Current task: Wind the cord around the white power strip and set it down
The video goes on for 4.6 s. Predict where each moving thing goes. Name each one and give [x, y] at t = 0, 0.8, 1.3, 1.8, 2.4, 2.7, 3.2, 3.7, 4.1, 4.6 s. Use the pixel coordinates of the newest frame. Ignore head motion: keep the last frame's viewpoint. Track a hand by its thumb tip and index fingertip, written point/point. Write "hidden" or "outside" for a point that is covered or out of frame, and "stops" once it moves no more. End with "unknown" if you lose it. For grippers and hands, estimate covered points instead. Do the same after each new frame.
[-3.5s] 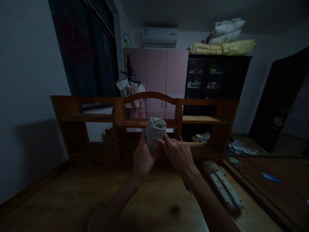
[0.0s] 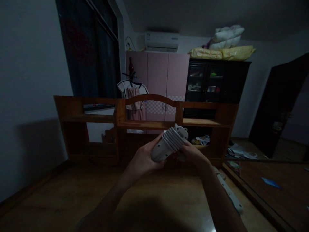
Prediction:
white power strip with cord: [168, 145] [153, 138] [159, 145] [162, 145] [189, 188] [197, 194] [198, 197] [197, 196] [199, 197] [200, 194]
left hand: [164, 160]/[163, 134] [157, 147]/[147, 133] [166, 153]/[153, 137] [170, 154]/[154, 138] [197, 194]/[184, 170] [204, 198]/[193, 174] [203, 188]/[195, 175] [200, 185]/[193, 172] [203, 190]/[191, 172] [207, 191]/[193, 170]
right hand: [172, 143]/[169, 149] [165, 147]/[163, 139] [166, 143]/[166, 141] [169, 143]/[170, 138] [193, 175]/[194, 171] [201, 179]/[202, 177] [201, 181]/[201, 180] [203, 180]/[203, 176] [209, 184]/[203, 173] [209, 182]/[204, 173]

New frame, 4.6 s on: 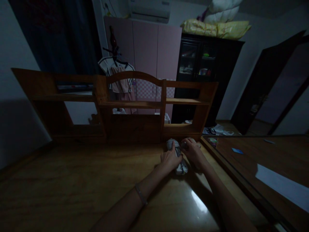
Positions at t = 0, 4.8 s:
left hand: [182, 155]/[173, 141] [115, 152]/[108, 161]
right hand: [185, 148]/[182, 142] [123, 191]/[128, 186]

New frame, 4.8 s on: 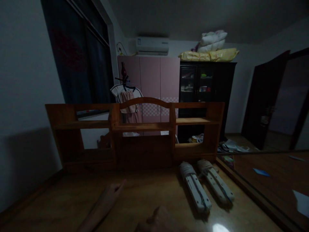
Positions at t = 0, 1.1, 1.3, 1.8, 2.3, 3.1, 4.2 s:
white power strip with cord: [195, 187] [195, 187] [195, 187] [195, 187] [195, 187] [192, 186] [148, 209]
left hand: [127, 182]/[119, 194] [126, 181]/[120, 195] [125, 181]/[119, 196] [126, 181]/[120, 195] [126, 181]/[120, 194] [126, 181]/[120, 194] [137, 224]/[142, 181]

